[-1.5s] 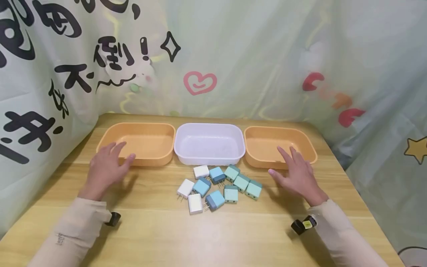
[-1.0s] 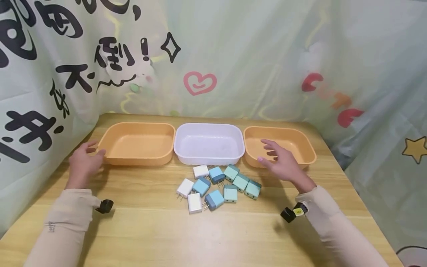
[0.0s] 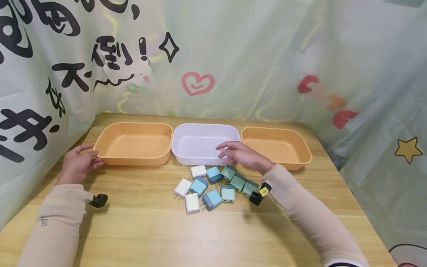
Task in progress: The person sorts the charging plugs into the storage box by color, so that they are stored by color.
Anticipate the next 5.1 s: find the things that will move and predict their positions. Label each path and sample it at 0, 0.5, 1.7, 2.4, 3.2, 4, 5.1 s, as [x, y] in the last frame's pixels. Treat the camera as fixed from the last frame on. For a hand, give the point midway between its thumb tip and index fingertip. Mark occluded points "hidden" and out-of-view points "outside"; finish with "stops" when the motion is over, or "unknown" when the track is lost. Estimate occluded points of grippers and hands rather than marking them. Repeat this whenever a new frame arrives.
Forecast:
white charging plug: [182, 188] [182, 188] [182, 188] [180, 190] [177, 190] [173, 183] [159, 162]
right hand: [222, 151] [203, 154] [178, 171] [180, 189] [179, 192] [175, 182] [158, 159]

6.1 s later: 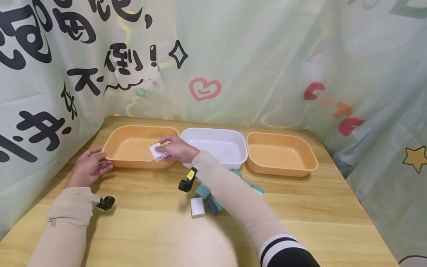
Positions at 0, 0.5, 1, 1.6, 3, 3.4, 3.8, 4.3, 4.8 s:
right hand: [158, 148] [156, 145] [154, 148] [156, 150] [156, 138] [163, 141] [174, 153] [183, 180] [190, 192]

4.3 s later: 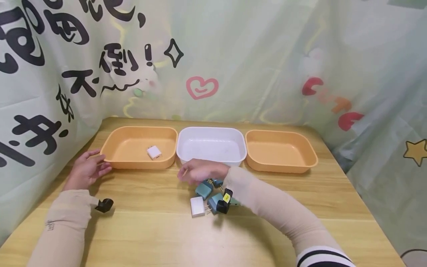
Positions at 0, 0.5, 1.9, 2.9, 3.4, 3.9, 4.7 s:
white charging plug: [197, 206] [197, 206] [192, 205] [188, 201] [181, 193] [173, 183] [161, 168]
right hand: [182, 180] [189, 192] [194, 208] [189, 202] [182, 193] [175, 182] [163, 168]

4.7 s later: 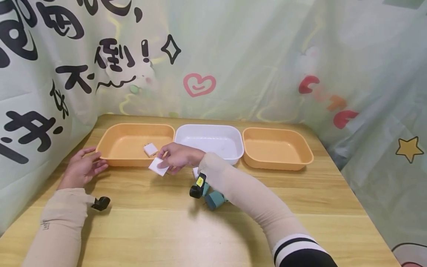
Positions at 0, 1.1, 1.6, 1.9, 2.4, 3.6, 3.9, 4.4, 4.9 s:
white charging plug: [159, 166] [153, 145] [151, 141] [147, 144] [151, 142] [156, 146] stops
right hand: [160, 166] [156, 145] [153, 142] [150, 146] [156, 140] [158, 130] [162, 129] [174, 141] [186, 155]

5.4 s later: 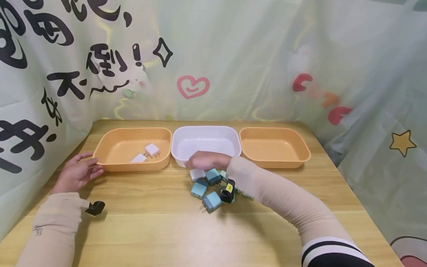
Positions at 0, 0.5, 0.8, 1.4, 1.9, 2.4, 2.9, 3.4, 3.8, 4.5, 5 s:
white charging plug: [197, 174] [192, 173] [192, 174] [190, 179] [191, 181] [191, 182] [188, 178] [185, 175] [179, 170] [168, 160] [158, 153]
right hand: [188, 167] [190, 173] [190, 174] [192, 178] [196, 184] [193, 180] [189, 177] [185, 173] [179, 168] [167, 157] [157, 150]

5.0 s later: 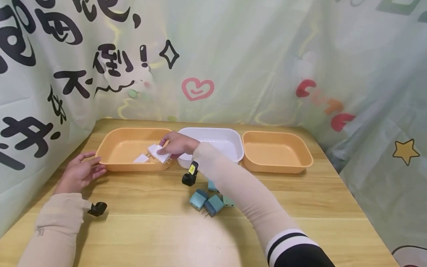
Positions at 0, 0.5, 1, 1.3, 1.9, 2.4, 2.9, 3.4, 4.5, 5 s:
white charging plug: [161, 154] [152, 152] [148, 150] [145, 153] stops
left hand: [103, 156] [103, 156] [103, 156] [103, 156] [102, 156] [102, 156] [102, 156] [103, 156] [98, 159] [117, 150]
right hand: [161, 151] [153, 149] [150, 149] [147, 153] [157, 147] [159, 145] [157, 152] [156, 153] [164, 131] [173, 134]

